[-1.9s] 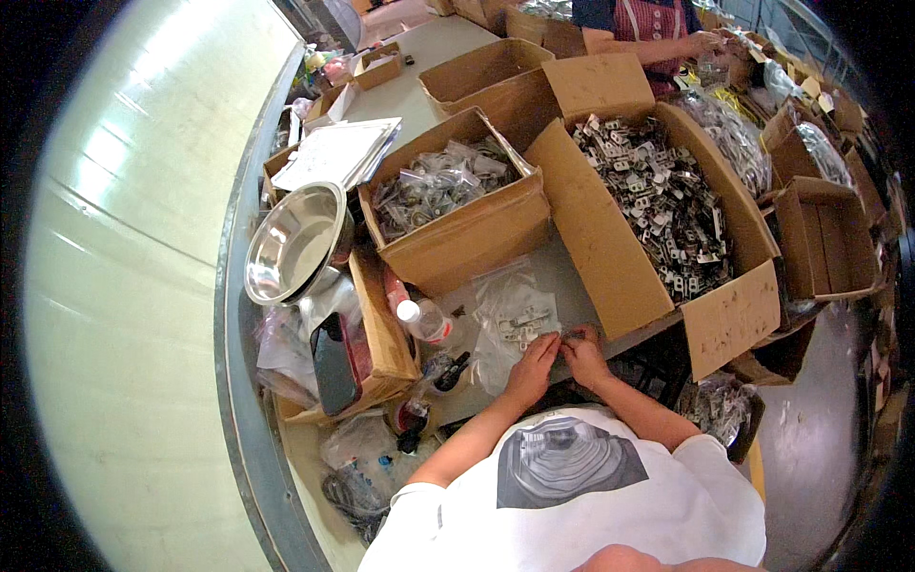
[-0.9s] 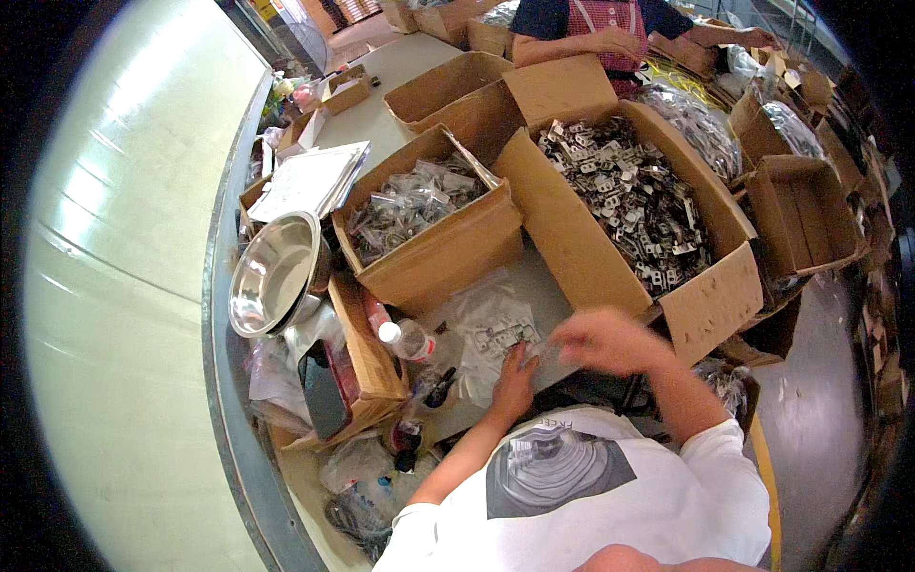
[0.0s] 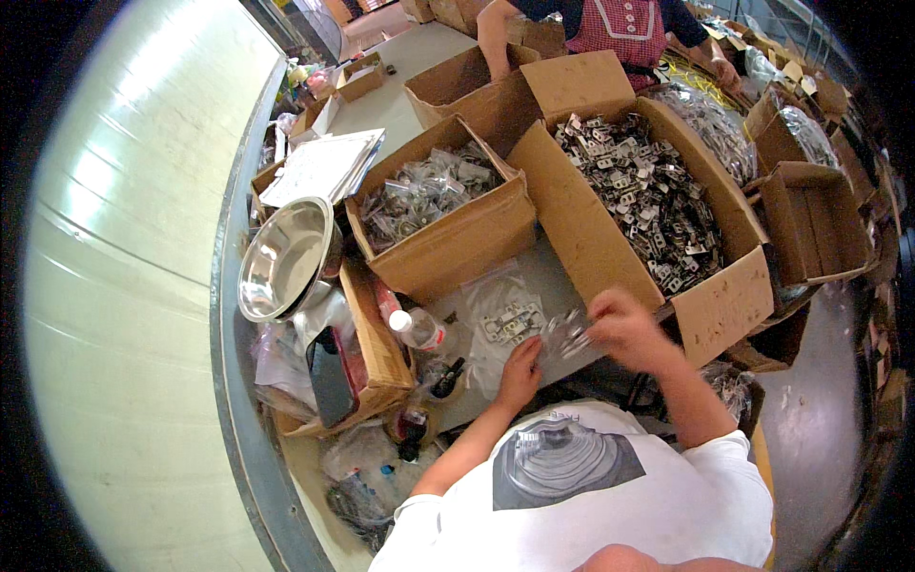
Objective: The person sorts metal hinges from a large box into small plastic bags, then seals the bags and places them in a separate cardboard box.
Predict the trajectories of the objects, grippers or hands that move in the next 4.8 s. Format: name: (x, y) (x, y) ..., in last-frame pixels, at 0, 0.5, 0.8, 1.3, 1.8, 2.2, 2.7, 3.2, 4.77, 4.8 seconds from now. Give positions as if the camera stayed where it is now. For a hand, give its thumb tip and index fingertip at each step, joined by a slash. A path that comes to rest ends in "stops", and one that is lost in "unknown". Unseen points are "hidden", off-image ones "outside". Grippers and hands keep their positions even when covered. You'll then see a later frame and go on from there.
clear plastic zip bag: (512, 320) (512, 322) (515, 325) (518, 332) (527, 337) (528, 339) (524, 355) (583, 372) hidden hidden
bunch of metal hinges: (569, 333) (553, 354) (558, 362) (562, 351) (542, 344) hidden hidden hidden hidden hidden
left hand: (533, 368)/(539, 340) (539, 372)/(546, 342) (546, 375)/(550, 345) (548, 373)/(557, 346) (539, 386)/(548, 373) (525, 344)/(523, 341) (520, 342)/(517, 341) (549, 357)/(546, 354) (504, 340)/(503, 341) (505, 342)/(505, 344)
right hand: (602, 337)/(602, 330) (560, 365)/(556, 359) (571, 363)/(564, 350) (567, 365)/(567, 352) (567, 348)/(571, 332) (539, 351)/(539, 339) (534, 345)/(534, 335) (620, 385)/(628, 378) (568, 390)/(571, 377) (565, 389)/(567, 376)

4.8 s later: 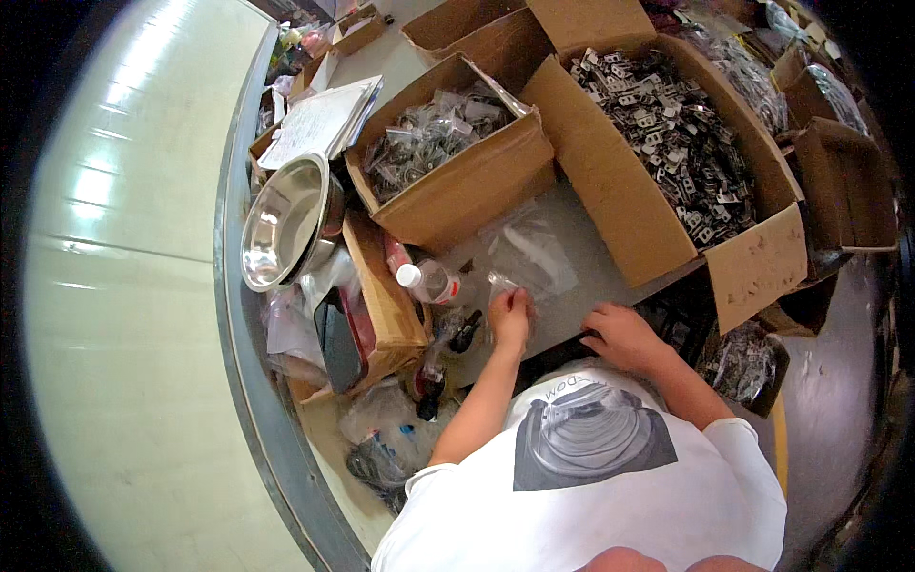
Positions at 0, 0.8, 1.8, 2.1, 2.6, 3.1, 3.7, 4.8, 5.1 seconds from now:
clear plastic zip bag: (529, 262) (564, 330) (552, 288) (523, 247) (533, 265) (532, 266) (530, 258) (532, 249) (526, 250)
bunch of metal hinges: hidden hidden hidden hidden (717, 173) (554, 317) (555, 320) (516, 264) (516, 264)
left hand: (525, 292)/(526, 294) (578, 321)/(569, 324) (512, 301)/(530, 290) (509, 292)/(516, 271) (540, 318)/(547, 297) (541, 313)/(538, 284) (548, 321)/(539, 287) (560, 304)/(550, 286) (562, 298)/(547, 282)
right hand: (589, 344)/(591, 330) (587, 326)/(586, 320) (739, 197)/(735, 184) (734, 207)/(730, 182) (722, 183)/(722, 178) (585, 330)/(582, 320) (567, 329)/(559, 321) (691, 195)/(700, 179) (709, 182)/(711, 178)

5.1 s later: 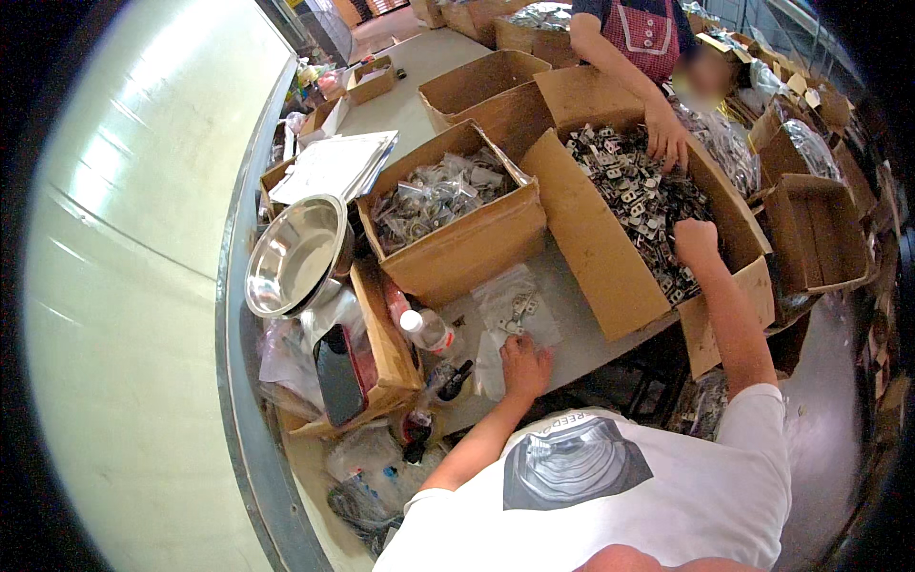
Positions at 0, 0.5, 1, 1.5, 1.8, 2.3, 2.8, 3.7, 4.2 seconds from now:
bunch of metal hinges: hidden (556, 352) (553, 354) (552, 345) (544, 334) hidden hidden hidden hidden
bunch of metal hinges: hidden hidden hidden hidden hidden hidden (679, 265) (538, 352) (550, 341)
left hand: (546, 354)/(533, 339) (517, 341)/(512, 332) (539, 357)/(542, 331) (538, 367)/(547, 339) (537, 376)/(550, 351) (534, 375)/(544, 357) (533, 375)/(546, 353) (526, 368)/(516, 338) (544, 375)/(546, 344)
right hand: (685, 246)/(687, 242) (576, 342)/(583, 339) (553, 344)/(550, 348) (556, 361)/(566, 333) (556, 351)/(566, 334) (566, 359)/(557, 342) (687, 273)/(688, 266) (559, 359)/(558, 347) (553, 358)/(546, 341)

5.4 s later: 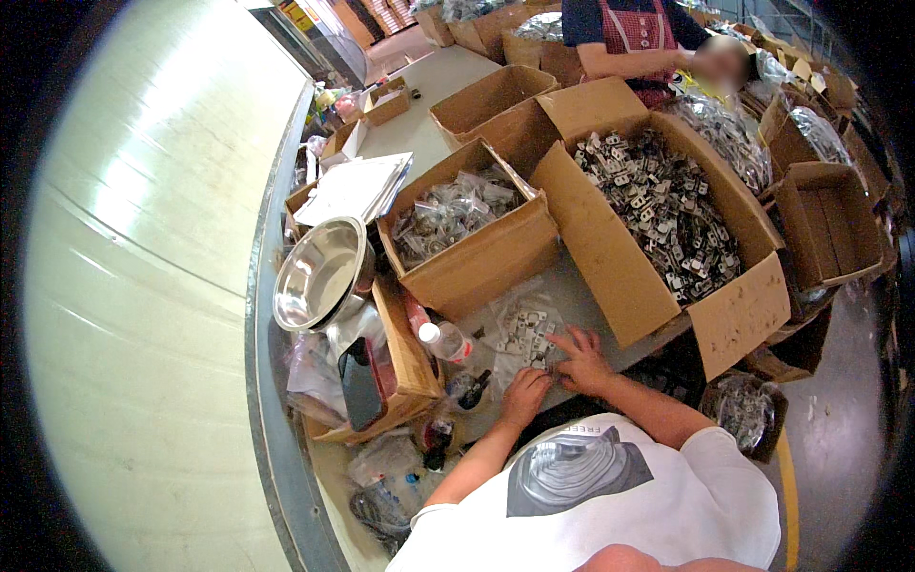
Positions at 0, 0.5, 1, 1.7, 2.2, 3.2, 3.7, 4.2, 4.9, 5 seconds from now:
clear plastic zip bag: (528, 335) (530, 353) (559, 377) (733, 392) hidden hidden hidden hidden hidden hidden
clear plastic zip bag: hidden hidden (537, 320) (537, 320) (596, 348) (598, 390) (558, 371) (568, 369) (573, 376) (572, 376)
left hand: (547, 387)/(547, 378) (520, 327)/(516, 325) (550, 365)/(546, 366) (551, 368)/(546, 358) (593, 372)/(592, 364) (576, 399)/(577, 402) (572, 375)/(573, 379) (582, 381)/(576, 383) (568, 375)/(560, 351) (564, 378)/(564, 362)
right hand: (564, 381)/(558, 369) (538, 339)/(542, 330) (578, 373)/(579, 366) (719, 401)/(728, 399) (606, 378)/(603, 371) (605, 366)/(609, 366) (581, 384)/(579, 371) (585, 383)/(585, 377) (578, 395)/(582, 388) (579, 401)/(587, 395)

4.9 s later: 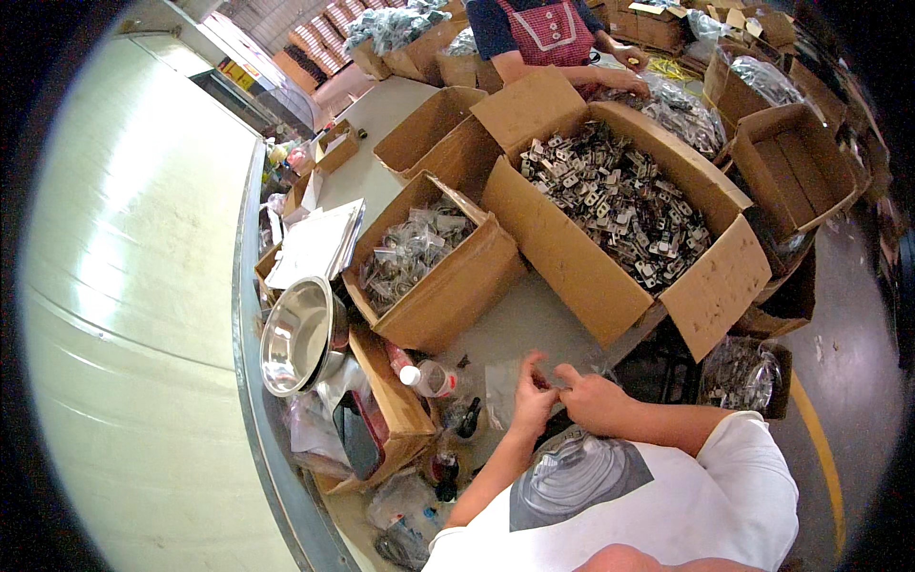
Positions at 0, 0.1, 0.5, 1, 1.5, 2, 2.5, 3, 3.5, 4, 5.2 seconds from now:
clear plastic zip bag: (560, 386) (560, 386) (567, 384) (511, 315) (500, 351) (513, 345) (516, 347) (512, 346) (513, 346) (515, 344) (526, 352)
bunch of metal hinges: hidden hidden hidden (615, 185) (544, 344) (554, 361) (533, 352) stops
bunch of metal hinges: hidden hidden hidden hidden hidden hidden hidden hidden hidden (630, 182) (571, 369)
left hand: (558, 385)/(545, 363) (554, 388)/(551, 372) (530, 391)/(537, 387) (511, 381)/(514, 362) (535, 388)/(528, 366) (540, 385)/(544, 354) (543, 393)/(553, 362) (543, 391)/(549, 364) (545, 391)/(547, 365) (548, 389)/(548, 362) (560, 387)/(563, 360)
right hand: (570, 403)/(573, 395) (572, 408)/(579, 401) (589, 327)/(584, 319) (623, 210)/(624, 207) (574, 344)/(582, 345) (556, 374)/(562, 370) (561, 357)/(562, 338) (571, 286)/(576, 277) (626, 216)/(625, 209) (632, 205)/(636, 210) (578, 374)/(575, 371)

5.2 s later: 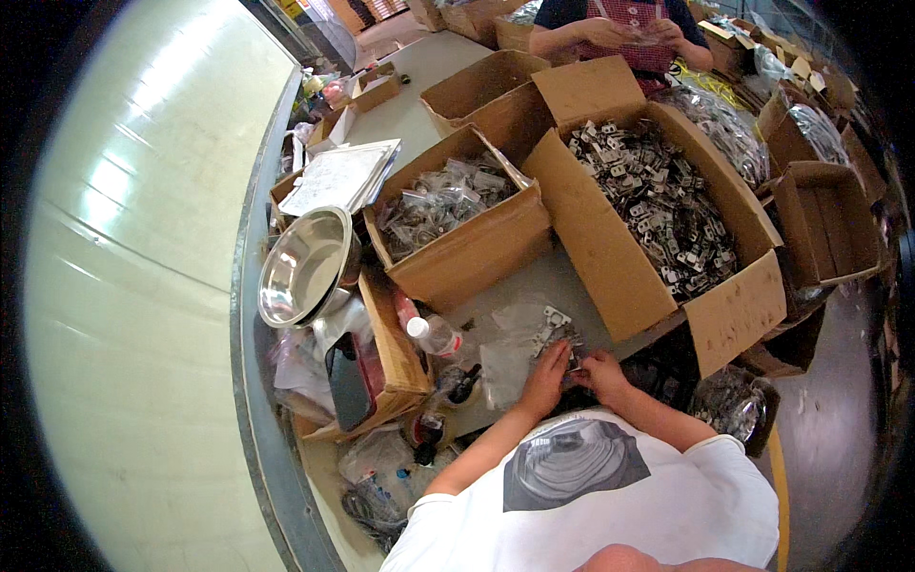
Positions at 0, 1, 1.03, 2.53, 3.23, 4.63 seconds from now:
bunch of metal hinges: (573, 356) (540, 331) (540, 331) hidden hidden hidden
bunch of metal hinges: hidden hidden hidden (545, 371) (574, 346) (556, 343)
left hand: (559, 372)/(568, 345) (547, 366)/(545, 360) (545, 365)/(544, 360) (539, 373)/(547, 345) (556, 363)/(568, 337) (536, 389)/(542, 379)
right hand: (579, 363)/(577, 359) (634, 224)/(632, 216) (629, 227)/(627, 219) (566, 383)/(556, 381) (581, 369)/(580, 358) (581, 356)/(586, 340)

